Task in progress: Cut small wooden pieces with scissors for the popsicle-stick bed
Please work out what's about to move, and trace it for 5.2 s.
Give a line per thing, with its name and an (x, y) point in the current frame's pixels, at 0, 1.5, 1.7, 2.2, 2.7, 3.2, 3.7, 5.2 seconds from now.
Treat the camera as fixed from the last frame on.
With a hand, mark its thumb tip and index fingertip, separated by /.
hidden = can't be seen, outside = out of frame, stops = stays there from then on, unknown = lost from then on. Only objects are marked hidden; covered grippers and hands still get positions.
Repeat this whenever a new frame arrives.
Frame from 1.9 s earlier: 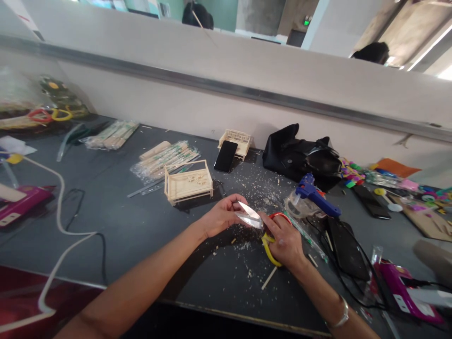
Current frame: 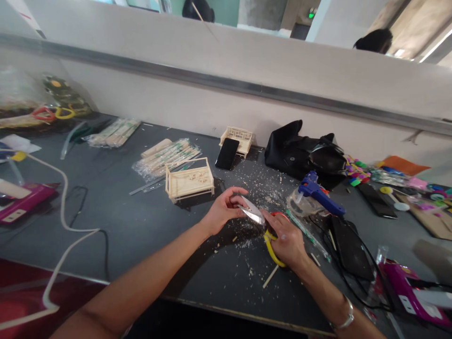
scissors with red and yellow handles: (265, 224) (279, 219) (277, 219) (268, 224) (266, 225) (265, 226) (265, 227) (266, 231)
left hand: (251, 214)/(246, 194) (250, 211)/(248, 204) (249, 208)/(247, 201) (250, 212)/(246, 206) (251, 218)/(245, 208) (250, 218)/(245, 206) (251, 220)/(244, 209) (247, 219)/(247, 211)
right hand: (272, 229)/(258, 211) (279, 220)/(271, 206) (277, 220)/(269, 206) (273, 228)/(260, 211) (273, 228)/(258, 211) (272, 230)/(257, 213) stops

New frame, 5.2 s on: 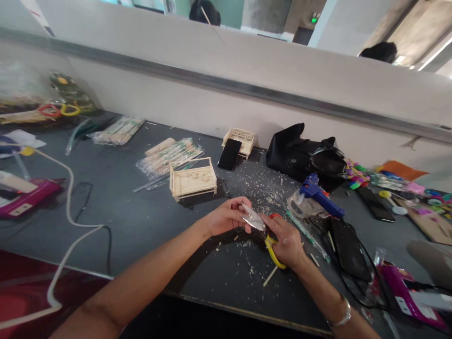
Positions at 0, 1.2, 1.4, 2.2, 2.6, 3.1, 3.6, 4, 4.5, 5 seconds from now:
scissors with red and yellow handles: (266, 231) (263, 233) (263, 235) (263, 233) (263, 233) (263, 231) (282, 223) (271, 225) (267, 225) (267, 225)
right hand: (269, 230)/(256, 215) (269, 233)/(254, 218) (268, 235)/(253, 217) (268, 236)/(254, 218) (268, 236)/(253, 216) (269, 234)/(256, 216) (277, 221)/(273, 208) (272, 227)/(262, 212) (274, 231)/(260, 213) (273, 231)/(261, 213)

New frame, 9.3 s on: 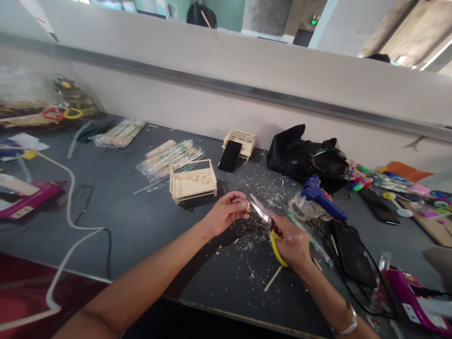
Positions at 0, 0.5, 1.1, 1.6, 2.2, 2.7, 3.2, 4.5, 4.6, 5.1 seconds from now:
left hand: (249, 205)/(245, 199) (252, 207)/(247, 201) (252, 211)/(245, 198) (253, 210)/(244, 200) (254, 210)/(243, 201) (253, 211)/(243, 202) stops

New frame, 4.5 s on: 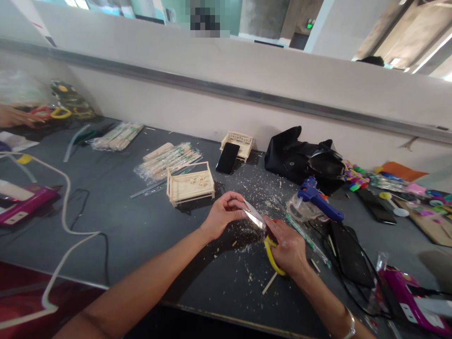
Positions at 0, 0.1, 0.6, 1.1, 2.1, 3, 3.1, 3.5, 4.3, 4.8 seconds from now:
scissors with red and yellow handles: (266, 230) (266, 230) (266, 230) (265, 232) (267, 228) (273, 220) (273, 219) (270, 219) (283, 220) (308, 256)
left hand: (251, 215)/(242, 202) (250, 215)/(242, 203) (250, 216)/(241, 199) (250, 216)/(240, 200) (249, 213)/(242, 200) (195, 173)/(201, 173) (198, 175)/(203, 176) (206, 184)/(208, 183) (211, 225)/(221, 224) (223, 282)/(224, 236)
right hand: (273, 235)/(258, 217) (273, 235)/(258, 217) (273, 237)/(259, 220) (272, 239)/(257, 223) (273, 234)/(259, 217) (275, 224)/(266, 211) (275, 224)/(266, 211) (273, 227)/(264, 212) (281, 232)/(274, 217) (302, 265)/(296, 247)

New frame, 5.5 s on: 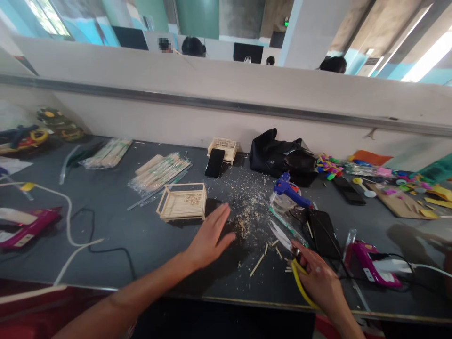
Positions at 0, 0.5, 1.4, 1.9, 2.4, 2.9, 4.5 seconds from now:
scissors with red and yellow handles: (293, 250) (288, 241) (271, 226) (278, 231) stops
popsicle-stick bed with open rails: (183, 202) (183, 202) (183, 202) (183, 202) (183, 202) (183, 202) (226, 206)
left hand: (231, 236)/(233, 209) (258, 242)/(263, 227) (220, 217)/(226, 216) (233, 232)/(242, 228) unknown
right hand: (294, 261)/(289, 243) (288, 251)/(283, 235) (272, 235)/(269, 222) (283, 241)/(277, 229) (243, 247)/(231, 240) (245, 248)/(244, 215) (241, 200)/(242, 185)

